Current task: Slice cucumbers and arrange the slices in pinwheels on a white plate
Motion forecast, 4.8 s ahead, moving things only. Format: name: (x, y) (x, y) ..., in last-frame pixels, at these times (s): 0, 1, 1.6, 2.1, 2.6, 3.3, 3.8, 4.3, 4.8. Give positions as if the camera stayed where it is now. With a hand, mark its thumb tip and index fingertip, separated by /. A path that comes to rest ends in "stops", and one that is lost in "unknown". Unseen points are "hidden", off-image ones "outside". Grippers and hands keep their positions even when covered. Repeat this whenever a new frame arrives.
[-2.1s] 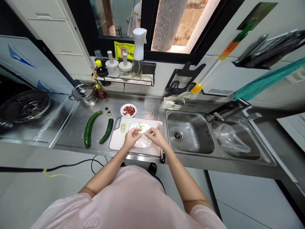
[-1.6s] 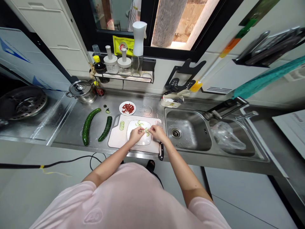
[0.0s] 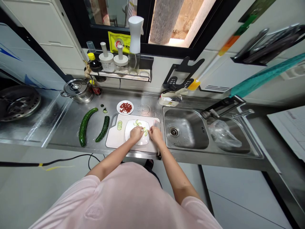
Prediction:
left hand: (143, 131)/(143, 129) (145, 131)/(144, 129) (144, 130)/(143, 128) (144, 131)/(143, 128) (144, 131)/(143, 129) (145, 131)/(143, 129) (143, 132)/(143, 132) (124, 132)/(124, 131) (118, 132)/(118, 130)
right hand: (149, 130)/(150, 130) (150, 131)/(150, 132) (148, 134)/(150, 131) (150, 132)/(151, 129) (151, 131)/(152, 129) (150, 131)/(151, 130) (148, 133)/(147, 132) (147, 138)/(146, 137) (146, 139)/(145, 138)

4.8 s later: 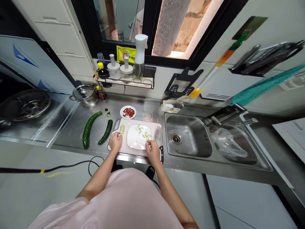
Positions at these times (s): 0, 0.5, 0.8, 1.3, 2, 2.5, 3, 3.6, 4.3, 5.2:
thin cucumber slice: hidden (121, 131) (121, 131) (133, 130) (140, 131) (140, 130) (139, 128) (140, 127) (140, 127) (138, 140)
left hand: (120, 136)/(120, 134) (121, 133)/(119, 132) (121, 132)/(120, 132) (133, 129)/(131, 127) (135, 126)/(136, 126) (135, 127)/(139, 137) (139, 128)/(139, 127) (141, 131)/(138, 125) (142, 130)/(139, 125) (139, 141)/(137, 139)
right hand: (148, 144)/(146, 142) (148, 144)/(147, 143) (148, 144)/(147, 143) (144, 134)/(144, 132) (143, 128)/(143, 130) (144, 127)/(143, 130) (143, 131)/(140, 131) (143, 131)/(141, 132) (143, 129)/(143, 132) (140, 143)/(140, 144)

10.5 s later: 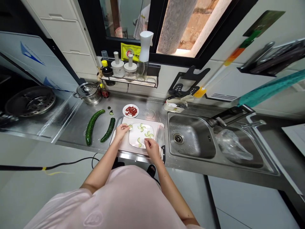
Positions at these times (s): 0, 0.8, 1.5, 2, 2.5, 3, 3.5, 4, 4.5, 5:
thin cucumber slice: (131, 127) (141, 127) (148, 125) (145, 128) (141, 127) (140, 126) (140, 126) (140, 126) (141, 134) (140, 141)
left hand: (130, 127)/(128, 127) (142, 130)/(139, 129) (144, 129)/(148, 137) (142, 126)/(145, 130) (144, 130)/(141, 127) (143, 129)/(139, 125) (144, 128)/(139, 121) (142, 127)/(139, 123) (140, 134)/(138, 132) (138, 142)/(137, 141)
right hand: (146, 141)/(144, 140) (144, 128)/(142, 127) (151, 123)/(150, 124) (149, 127)/(148, 129) (147, 128)/(147, 130) (147, 127)/(146, 130) (147, 128)/(146, 131) (146, 127)/(147, 129) (145, 133)/(144, 133) (142, 140)/(142, 141)

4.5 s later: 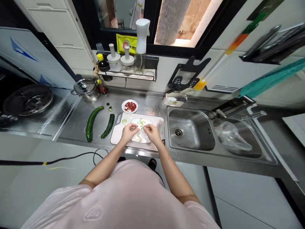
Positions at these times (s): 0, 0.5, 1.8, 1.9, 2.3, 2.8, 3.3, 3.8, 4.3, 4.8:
thin cucumber slice: (141, 128) (140, 136) stops
left hand: (139, 129)/(137, 127) (138, 137)/(137, 136) (136, 137)/(139, 136) (136, 139)/(140, 138) (137, 139)/(140, 139) (137, 139)/(140, 138) (136, 138)/(139, 136) (124, 126)/(125, 124) (123, 123)/(122, 121) (123, 124)/(123, 122)
right hand: (144, 128)/(144, 128) (142, 135)/(142, 135) (146, 136)/(146, 136) (146, 136)/(145, 137) (143, 137)/(143, 138) (143, 138)/(143, 138) (143, 139)/(143, 137) (143, 137)/(142, 136) (144, 135)/(143, 134) (148, 136)/(146, 135)

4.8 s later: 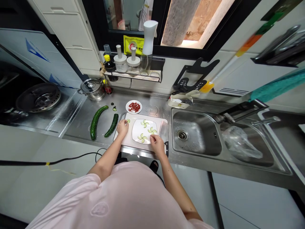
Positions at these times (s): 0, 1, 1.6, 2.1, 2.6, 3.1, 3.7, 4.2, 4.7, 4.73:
thin cucumber slice: (128, 122) (130, 122) (138, 125) (144, 134) (145, 133) (142, 134) stops
left hand: (127, 124)/(127, 122) (129, 122)/(128, 121) (137, 126)/(135, 124) (144, 135)/(144, 134) (143, 134)/(142, 134) (141, 132)/(144, 139) (142, 134)/(141, 132) (142, 133)/(139, 130) stops
right hand: (152, 137)/(150, 137) (151, 137)/(149, 136) (147, 131)/(146, 129) (145, 134)/(144, 135) (147, 132)/(147, 134) (144, 136)/(142, 136) (144, 136)/(142, 134) (144, 135)/(141, 134) (143, 134)/(142, 136) (143, 134)/(142, 136)

